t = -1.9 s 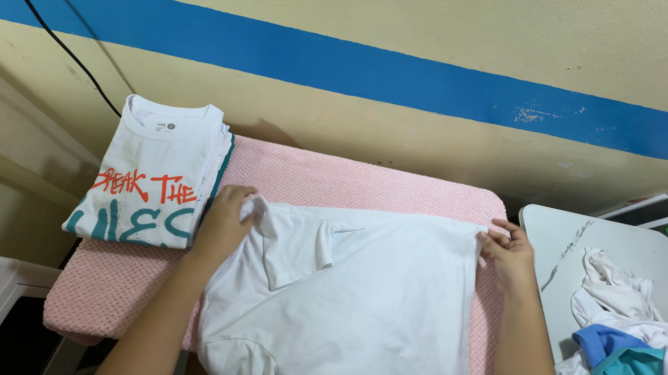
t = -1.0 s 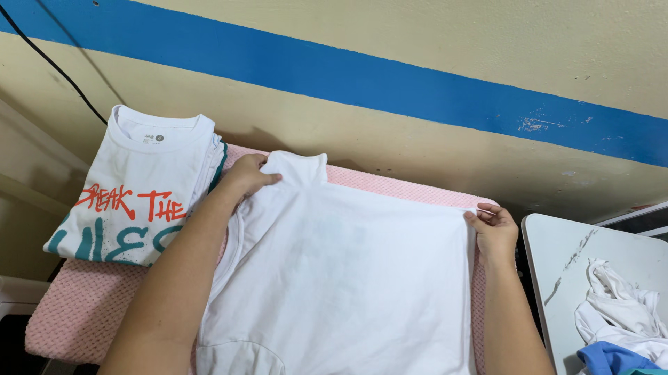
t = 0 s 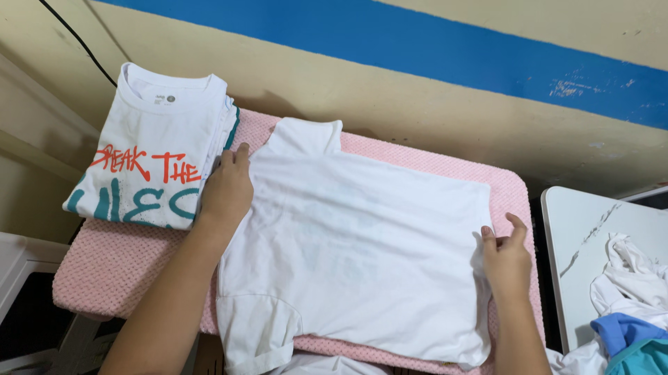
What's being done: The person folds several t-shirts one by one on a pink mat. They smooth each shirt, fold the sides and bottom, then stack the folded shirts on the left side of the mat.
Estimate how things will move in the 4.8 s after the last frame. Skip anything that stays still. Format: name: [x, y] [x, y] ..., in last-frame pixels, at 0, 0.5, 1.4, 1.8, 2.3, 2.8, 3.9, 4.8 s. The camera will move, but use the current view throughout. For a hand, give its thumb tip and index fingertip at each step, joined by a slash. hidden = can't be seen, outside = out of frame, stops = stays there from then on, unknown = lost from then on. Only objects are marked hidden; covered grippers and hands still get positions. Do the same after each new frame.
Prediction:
left hand: [242, 171]/[242, 146] [234, 289]/[209, 294] [215, 309]/[200, 281] [349, 266]/[355, 238] [267, 223]/[250, 196] [331, 188]/[323, 161] [273, 282]/[282, 253] [229, 290]/[236, 287]
right hand: [485, 232]/[511, 218] [475, 346]/[481, 331] outside/[498, 351] [356, 268]/[362, 234] [454, 251]/[486, 234] [378, 202]/[398, 174] [475, 329]/[482, 301] [506, 319]/[500, 312]

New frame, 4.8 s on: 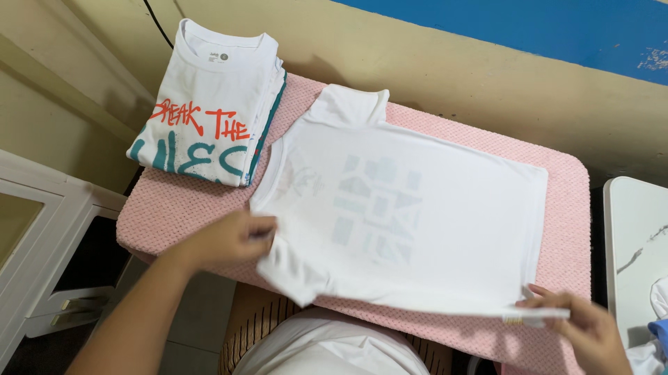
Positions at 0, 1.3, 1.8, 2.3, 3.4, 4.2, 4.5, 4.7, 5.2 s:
white t-shirt with geometric print: [402, 219] [399, 195] [396, 198] [395, 204] stops
left hand: [268, 247]/[274, 245] [260, 222]/[268, 193] [259, 230]/[263, 215] [262, 235]/[267, 222] [304, 226]/[278, 191] stops
right hand: [546, 313]/[540, 306] [553, 293]/[561, 276] [532, 310]/[536, 302] [527, 313]/[531, 304] [511, 267]/[554, 256] [350, 151]/[350, 156] [335, 161]/[352, 164] [318, 178]/[326, 169] [342, 126]/[345, 130]

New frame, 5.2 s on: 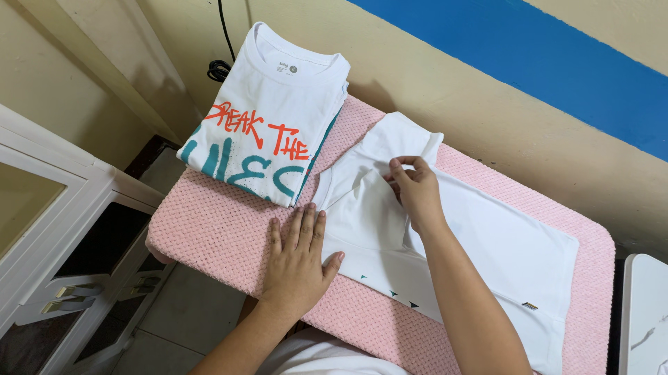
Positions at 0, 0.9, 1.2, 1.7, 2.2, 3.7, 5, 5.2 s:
white t-shirt with geometric print: [438, 253] [440, 253] [438, 253] [442, 250] [439, 247] [436, 259] [438, 278] [436, 278]
left hand: [341, 254]/[320, 213] [341, 255]/[321, 212] [344, 256]/[317, 211] [349, 267]/[318, 205] [329, 251]/[324, 238] [374, 260]/[360, 227] [350, 204]/[355, 185] [344, 221]/[349, 202]
right hand: [393, 160]/[392, 163] [370, 196]/[383, 172] [371, 193]/[382, 173] [369, 236]/[359, 216] [375, 264]/[379, 246] [550, 319]/[575, 310] [558, 323]/[554, 315] [560, 328]/[553, 319]

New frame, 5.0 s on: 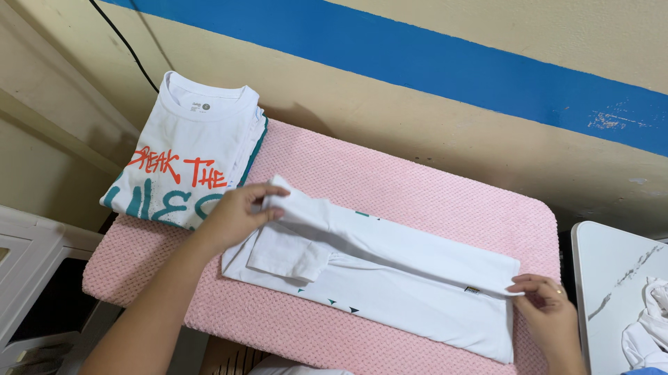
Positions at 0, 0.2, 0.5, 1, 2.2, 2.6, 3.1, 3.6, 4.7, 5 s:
white t-shirt with geometric print: [381, 271] [379, 272] [378, 270] [376, 263] [308, 245] [308, 245] [304, 241] [274, 245] [206, 154] [211, 154]
left hand: [282, 215]/[287, 196] [278, 231]/[283, 213] [282, 237]/[271, 233] [334, 279]/[326, 225] [316, 226]/[311, 195] [307, 234]/[289, 195] [336, 257]/[332, 231] [301, 238]/[313, 233] [144, 189]/[171, 168] [150, 193]/[162, 177]
right hand: [516, 296]/[511, 289] [519, 301]/[511, 293] [515, 287]/[520, 293] [488, 273]/[509, 258] [295, 271]/[317, 209] [331, 314]/[347, 225] [366, 258]/[381, 234] [307, 274]/[326, 219] [334, 232]/[349, 202] [337, 231]/[350, 200]

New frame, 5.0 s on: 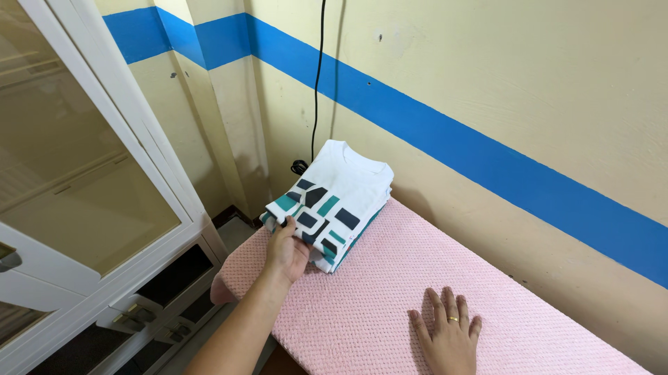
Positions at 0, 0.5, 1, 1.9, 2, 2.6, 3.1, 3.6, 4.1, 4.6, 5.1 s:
white t-shirt with geometric print: [332, 203] [331, 202] [311, 188] stops
plain white t-shirt: hidden hidden hidden outside outside [560, 372] [527, 373] [527, 373] [517, 360] [481, 312] [454, 301]
left hand: [289, 216]/[299, 208] [308, 244]/[266, 215] [379, 276]/[376, 249] [449, 331]/[455, 316] [449, 327]/[455, 312] [455, 323]/[454, 265] [454, 331]/[458, 282] [459, 333]/[459, 282] outside/[486, 352] [382, 237]/[373, 224] [477, 309]/[494, 298]
right hand: [413, 313]/[434, 289] [413, 312]/[432, 289] [466, 348]/[480, 328] outside outside outside outside outside outside/[564, 365] outside [487, 355]/[504, 339]

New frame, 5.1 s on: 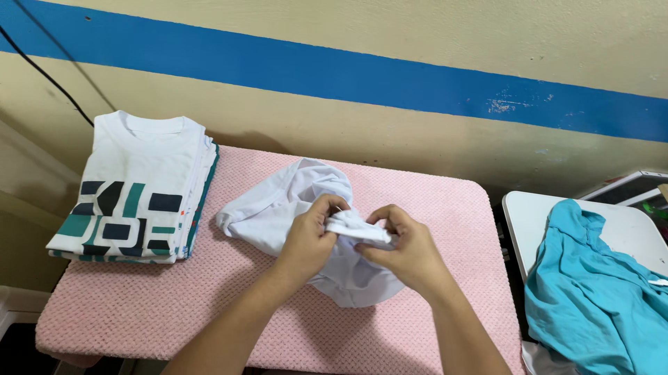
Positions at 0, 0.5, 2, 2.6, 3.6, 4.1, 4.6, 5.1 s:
plain white t-shirt: [318, 229] [310, 233] [304, 233] [335, 239] [346, 235] [341, 247] [336, 244] [342, 246]
left hand: [340, 224]/[348, 206] [322, 223]/[336, 212] [342, 276]/[336, 228] [320, 222]/[328, 204] [309, 232]/[322, 209] [328, 267]/[353, 243] [341, 269]/[340, 229] [314, 225]/[323, 219]
right hand: [366, 254]/[373, 232] [361, 251]/[362, 228] [363, 236]/[362, 225] [426, 215]/[466, 180] [364, 243]/[368, 221] [356, 233]/[347, 205] [348, 234]/[355, 232] [356, 257]/[364, 245]

